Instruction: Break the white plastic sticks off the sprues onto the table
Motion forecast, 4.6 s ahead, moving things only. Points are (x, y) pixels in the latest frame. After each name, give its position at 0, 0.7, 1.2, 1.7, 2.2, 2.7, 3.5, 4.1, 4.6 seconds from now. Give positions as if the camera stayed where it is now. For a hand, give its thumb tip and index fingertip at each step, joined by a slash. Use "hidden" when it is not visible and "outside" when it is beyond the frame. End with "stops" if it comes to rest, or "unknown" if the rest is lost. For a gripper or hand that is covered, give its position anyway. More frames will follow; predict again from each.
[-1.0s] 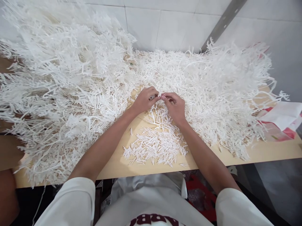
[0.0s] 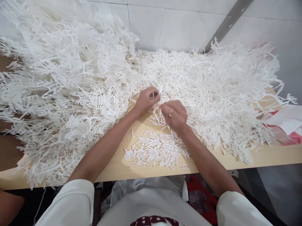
small white plastic sprue: (154, 95) (162, 100) (151, 94) (163, 99) (156, 95) (161, 98) (157, 95) (163, 97) (164, 98)
handful of white plastic sticks: (170, 115) (177, 104) (174, 109) (175, 105) hidden hidden hidden hidden hidden
left hand: (158, 93)/(156, 96) (167, 100)/(162, 103) (156, 91)/(155, 95) (163, 100)/(159, 104) (159, 92)/(158, 95) (160, 92)/(160, 92) (155, 89)/(160, 88) (166, 98)/(165, 92) (166, 100)/(165, 95)
right hand: (161, 109)/(156, 109) (167, 97)/(168, 99) (167, 101)/(165, 101) (166, 99)/(164, 99) (172, 97)/(171, 98) (166, 97)/(166, 96) (171, 94)/(171, 94) (167, 98)/(166, 96) (171, 96)/(170, 97)

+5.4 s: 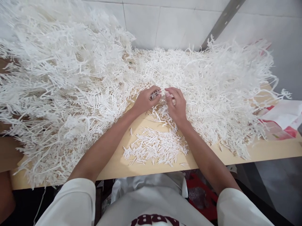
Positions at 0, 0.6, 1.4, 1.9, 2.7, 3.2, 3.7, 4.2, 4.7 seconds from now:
small white plastic sprue: (157, 94) (160, 97) (156, 94) (159, 97) (155, 92) (161, 98) (164, 96) stops
left hand: (162, 95)/(160, 93) (161, 98)/(160, 98) (159, 94)/(158, 95) (160, 98)/(160, 98) (159, 92)/(159, 93) (167, 98)/(162, 96) (164, 96)/(162, 96) stops
right hand: (167, 94)/(163, 91) (162, 98)/(164, 104) (164, 98)/(162, 96) (162, 98)/(163, 100) (166, 94)/(168, 93) (166, 94)/(166, 96) (170, 91)/(169, 94) (171, 90)/(170, 93) (172, 90)/(171, 93)

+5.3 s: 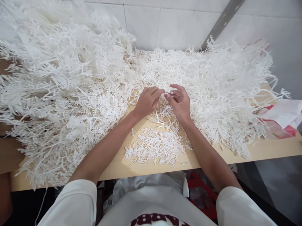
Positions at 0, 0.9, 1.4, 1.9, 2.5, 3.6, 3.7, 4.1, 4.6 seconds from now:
small white plastic sprue: (165, 94) (160, 95) (158, 95) (142, 86) (157, 96) (155, 93) (156, 93) (156, 96) (154, 90)
left hand: (160, 93)/(164, 91) (164, 95)/(161, 97) (163, 94)/(159, 98) (153, 84)/(149, 92) (161, 94)/(158, 98) (158, 88)/(155, 95) (160, 90)/(157, 96) (159, 92)/(154, 97) (157, 89)/(159, 81)
right hand: (166, 94)/(169, 87) (165, 96)/(165, 97) (163, 99)/(163, 102) (154, 112)/(154, 112) (160, 101)/(158, 99) (159, 101)/(159, 96) (159, 100)/(160, 94) (159, 103)/(161, 108) (162, 97)/(160, 93)

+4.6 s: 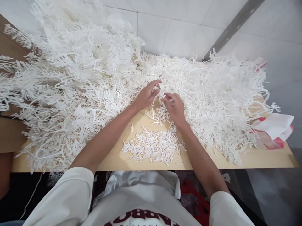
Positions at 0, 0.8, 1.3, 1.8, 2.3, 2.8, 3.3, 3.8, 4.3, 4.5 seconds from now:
branching white plastic sprue: hidden (160, 91) (165, 93) (163, 92) (163, 91) (164, 93) (164, 97) (168, 94) (164, 98) (164, 99)
left hand: (160, 90)/(163, 83) (154, 83)/(153, 85) (164, 98)/(161, 85) (157, 93)/(159, 88) (160, 92)/(161, 85) (159, 91)/(160, 89) (161, 97)/(161, 96) (162, 94)/(162, 89) (158, 87)/(156, 88) (159, 88)/(158, 89)
right hand: (164, 98)/(162, 94) (167, 92)/(167, 87) (169, 91)/(169, 89) (167, 93)/(167, 90) (170, 92)/(167, 89) (169, 92)/(165, 90) (165, 94)/(168, 98) (171, 91)/(172, 90) (170, 97)/(171, 91) (169, 97)/(169, 94)

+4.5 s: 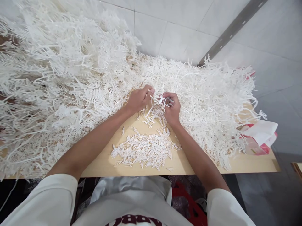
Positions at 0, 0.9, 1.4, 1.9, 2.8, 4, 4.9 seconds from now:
branching white plastic sprue: (158, 102) (158, 74) (142, 70) (140, 58) (180, 72) hidden hidden
small white plastic sprig: hidden hidden hidden hidden (156, 91) (150, 90) hidden
left hand: (153, 90)/(152, 92) (152, 70)/(146, 54) (136, 62)/(133, 55) (135, 57)/(132, 51) (158, 92)/(155, 91) (152, 89)/(148, 95) (196, 138)/(192, 131)
right hand: (163, 100)/(163, 97) (184, 65)/(175, 66) (153, 91)/(153, 94) (149, 114)/(151, 115) (174, 70)/(179, 61) (175, 71)/(176, 70) (228, 58)/(218, 57)

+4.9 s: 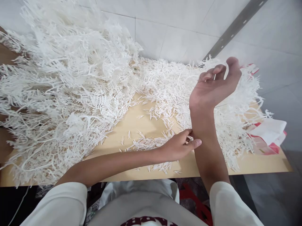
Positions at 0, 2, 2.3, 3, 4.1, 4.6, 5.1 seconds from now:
white plastic sprue with sticks: hidden hidden hidden hidden (116, 143) (142, 143) hidden

